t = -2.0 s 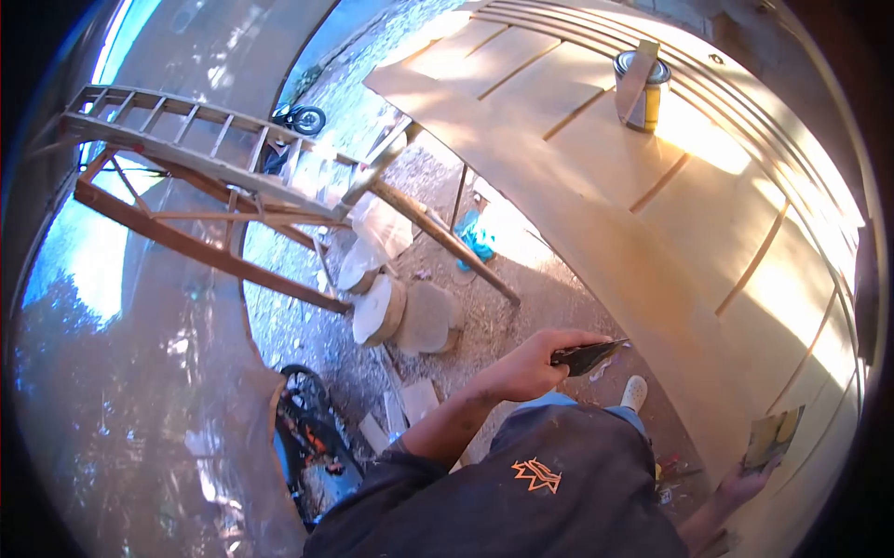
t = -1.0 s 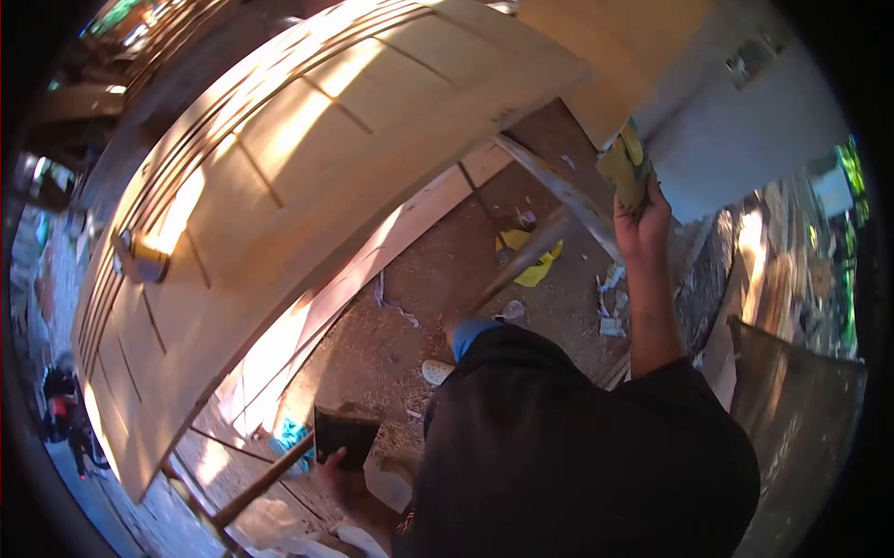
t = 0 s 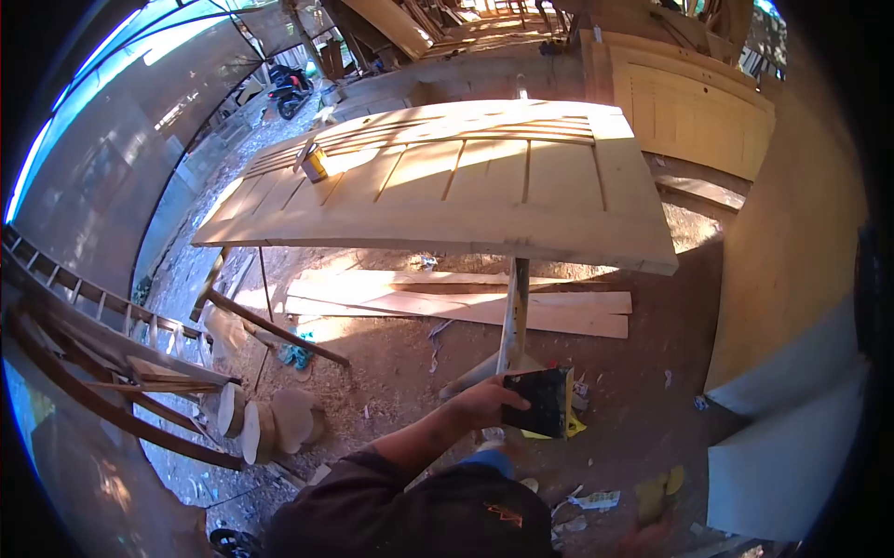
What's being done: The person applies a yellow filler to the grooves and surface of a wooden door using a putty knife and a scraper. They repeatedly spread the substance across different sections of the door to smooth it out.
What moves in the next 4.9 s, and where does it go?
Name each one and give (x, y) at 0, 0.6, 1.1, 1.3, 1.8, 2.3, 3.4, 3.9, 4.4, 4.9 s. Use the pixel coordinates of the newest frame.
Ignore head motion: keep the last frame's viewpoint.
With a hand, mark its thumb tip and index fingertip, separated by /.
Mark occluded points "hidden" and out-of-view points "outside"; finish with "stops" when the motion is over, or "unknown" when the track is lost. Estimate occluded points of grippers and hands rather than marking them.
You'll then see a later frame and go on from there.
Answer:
dark blue putty scraper: (538, 402) (543, 348) (629, 330) (693, 299) (696, 291) (706, 303) (347, 256) (329, 257) (324, 230) (340, 214)
wide metal scraper with yellow filler: (658, 495) (692, 425) (690, 328) (693, 298) (696, 280) (692, 273) (498, 210) (491, 212) (490, 212) (513, 200)
left hand: (522, 410)/(547, 379) (535, 352)/(544, 331) (631, 343)/(616, 316) (693, 311)/(696, 280) (688, 313)/(700, 278) (696, 315)/(708, 293) (355, 263)/(340, 253) (344, 281)/(340, 264) (317, 235)/(323, 226) (343, 219)/(344, 213)
right hand: (677, 500)/(668, 492) (718, 425)/(706, 411) (713, 316)/(698, 315) (710, 286)/(697, 287) (705, 263)/(701, 273) (700, 256)/(696, 269) (512, 193)/(509, 197) (500, 195)/(497, 195) (500, 195)/(496, 194) (525, 185)/(522, 185)

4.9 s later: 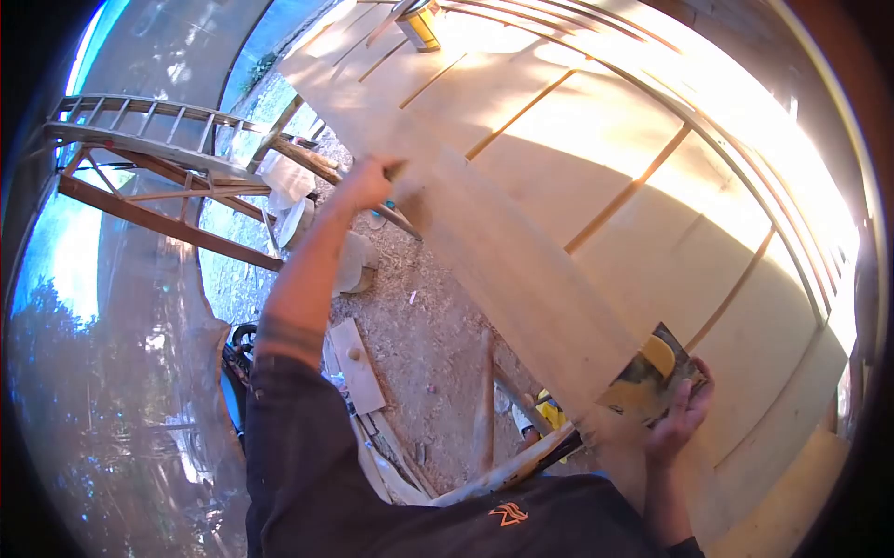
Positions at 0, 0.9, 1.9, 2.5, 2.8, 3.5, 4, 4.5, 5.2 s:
dark blue putty scraper: (394, 170) (565, 371) (439, 168) (468, 207) (372, 172) (618, 419) outside (588, 543) (602, 533)
wide metal scraper with yellow filler: (651, 375) (683, 376) (694, 385) (695, 383) (698, 383) (705, 384) (685, 476) (642, 516) (665, 513)
left hand: (392, 183)/(405, 165) (549, 395)/(572, 358) (435, 182)/(445, 164) (470, 234)/(485, 201) (370, 165)/(395, 153) (600, 425)/(631, 403) outside (564, 549)/outside (577, 537)/(612, 545)
right hand: (686, 382)/(690, 360) (718, 375)/(714, 356) (728, 389)/(734, 365) (731, 388)/(736, 367) (732, 392)/(740, 369) (730, 390)/(732, 375) (720, 469)/(722, 449) (679, 516)/(685, 493) (699, 513)/(707, 496)

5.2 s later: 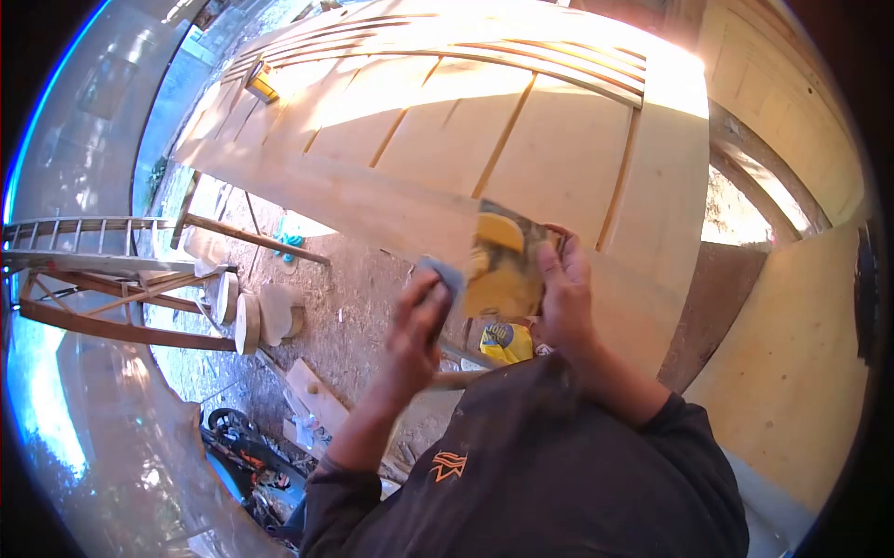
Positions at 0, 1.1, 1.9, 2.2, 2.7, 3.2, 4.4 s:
dark blue putty scraper: (440, 293) (514, 282) (276, 164) (289, 165) (440, 219) (278, 163) (320, 160)
wide metal scraper with yellow filler: (506, 262) (556, 262) (529, 209) (528, 212) (535, 203) stops
left hand: (435, 320)/(446, 290) (492, 288)/(527, 272) (268, 171)/(277, 158) (282, 172)/(293, 160) (437, 241)/(438, 210) (279, 171)/(285, 157) (311, 163)/(323, 148)
right hand: (544, 245)/(541, 230) (586, 246)/(586, 231) (553, 198)/(556, 188) (554, 200)/(554, 189) (565, 193)/(564, 185) stops

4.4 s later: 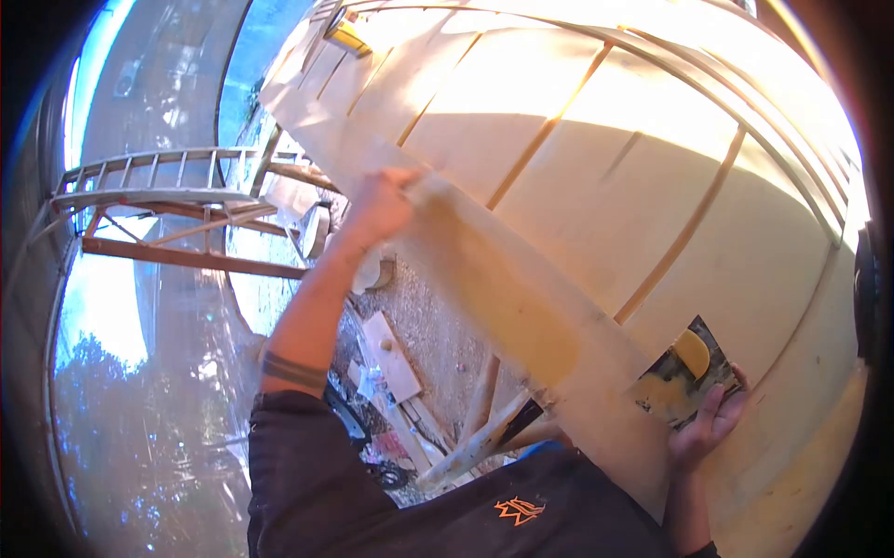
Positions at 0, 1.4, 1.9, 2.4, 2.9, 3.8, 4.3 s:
dark blue putty scraper: (416, 183) (447, 201) (585, 363) (360, 191) (561, 391) outside outside
wide metal scraper with yellow filler: (684, 374) (686, 372) (717, 403) (706, 403) (712, 405) (624, 497) (565, 545)
left hand: (401, 188)/(421, 163) (439, 216)/(456, 194) (566, 381)/(594, 347) (353, 198)/(376, 169) (549, 409)/(581, 381) outside (464, 548)/outside
right hand: (722, 387)/(731, 364) (722, 384)/(728, 363) (749, 408)/(755, 388) (740, 415)/(749, 392) (746, 406)/(753, 388) (672, 499)/(680, 473) (609, 551)/(626, 536)

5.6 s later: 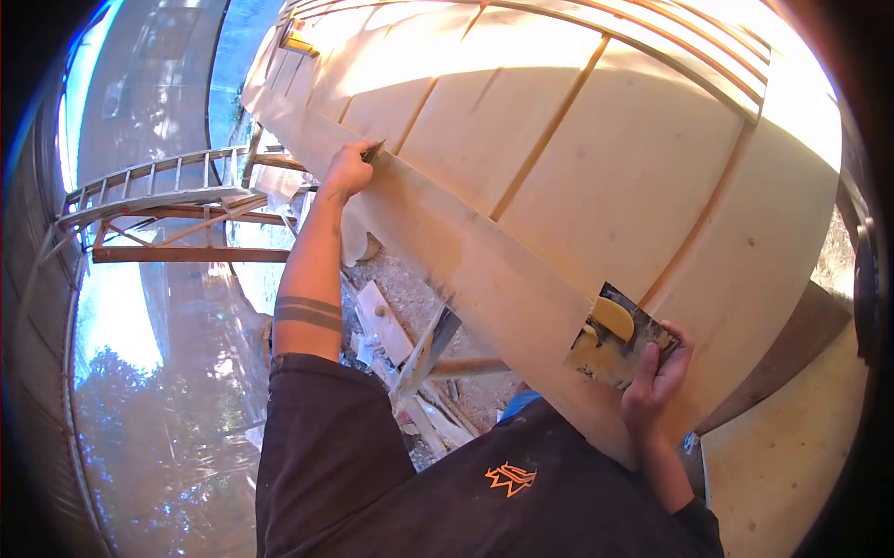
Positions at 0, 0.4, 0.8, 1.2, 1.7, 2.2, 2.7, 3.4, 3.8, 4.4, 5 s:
dark blue putty scraper: (373, 151) (371, 184) (406, 196) (357, 159) (503, 289) (464, 248) (369, 138) (390, 136) (470, 165) (497, 212) (503, 412)
wide metal scraper with yellow filler: (620, 339) (618, 340) (620, 340) (621, 341) (626, 337) (623, 338) (626, 340) (633, 341) (629, 339) (626, 335) (565, 393)
left hand: (365, 166)/(379, 145) (362, 196)/(382, 165) (389, 210)/(413, 182) (359, 168)/(372, 149) (482, 305)/(517, 271) (460, 268)/(469, 238) (347, 150)/(374, 138) (378, 124)/(406, 132) (445, 148)/(475, 158) (466, 211)/(506, 208) (501, 427)/(512, 439)
right hand: (652, 343)/(663, 322) (651, 349)/(662, 327) (652, 349)/(662, 329) (653, 350)/(665, 329) (659, 345)/(669, 321) (658, 344)/(668, 322) (661, 347)/(671, 326) (664, 350)/(680, 334) (660, 349)/(675, 329) (657, 343)/(670, 321) (611, 394)/(616, 367)

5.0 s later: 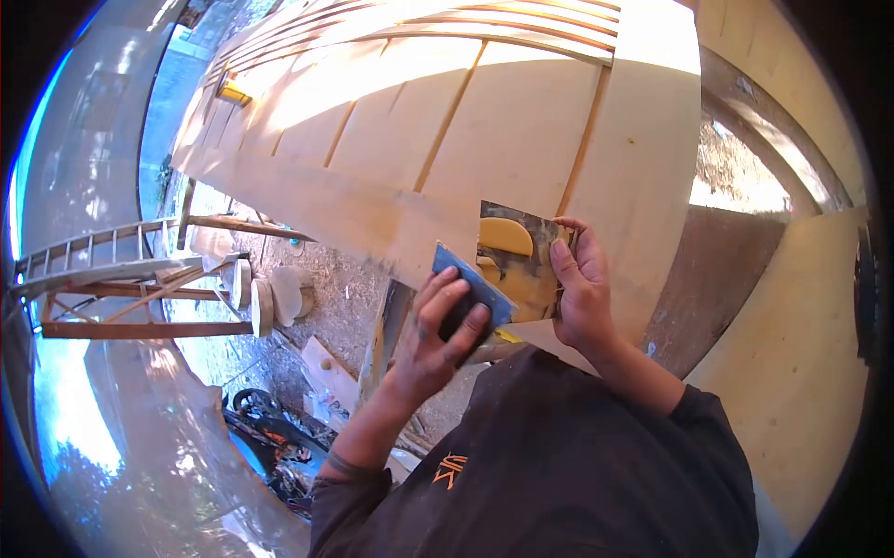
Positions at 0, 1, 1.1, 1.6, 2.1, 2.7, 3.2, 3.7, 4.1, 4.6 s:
dark blue putty scraper: (472, 297) (334, 312) (318, 288) (317, 218) (395, 265) (305, 214) (317, 233) (288, 233) (350, 239) (316, 196)
wide metal scraper with yellow filler: (520, 261) (504, 247) (524, 239) (522, 239) (524, 234) (590, 227) (593, 228) (586, 227) stops
left hand: (476, 328)/(489, 309) (325, 341)/(339, 292) (313, 317)/(320, 271) (308, 232)/(317, 210) (381, 280)/(395, 252) (305, 229)/(309, 202) (328, 247)/(314, 221) (288, 251)/(289, 222) (345, 257)/(353, 230) (316, 210)/(321, 189)
right hand: (558, 241)/(552, 223) (531, 227)/(531, 211) (550, 226)/(549, 211) (549, 225)/(548, 208) (553, 217)/(552, 203) (620, 211)/(615, 196) (620, 212)/(616, 197) (615, 207)/(609, 194) (618, 208)/(613, 194) (611, 206)/(606, 191)

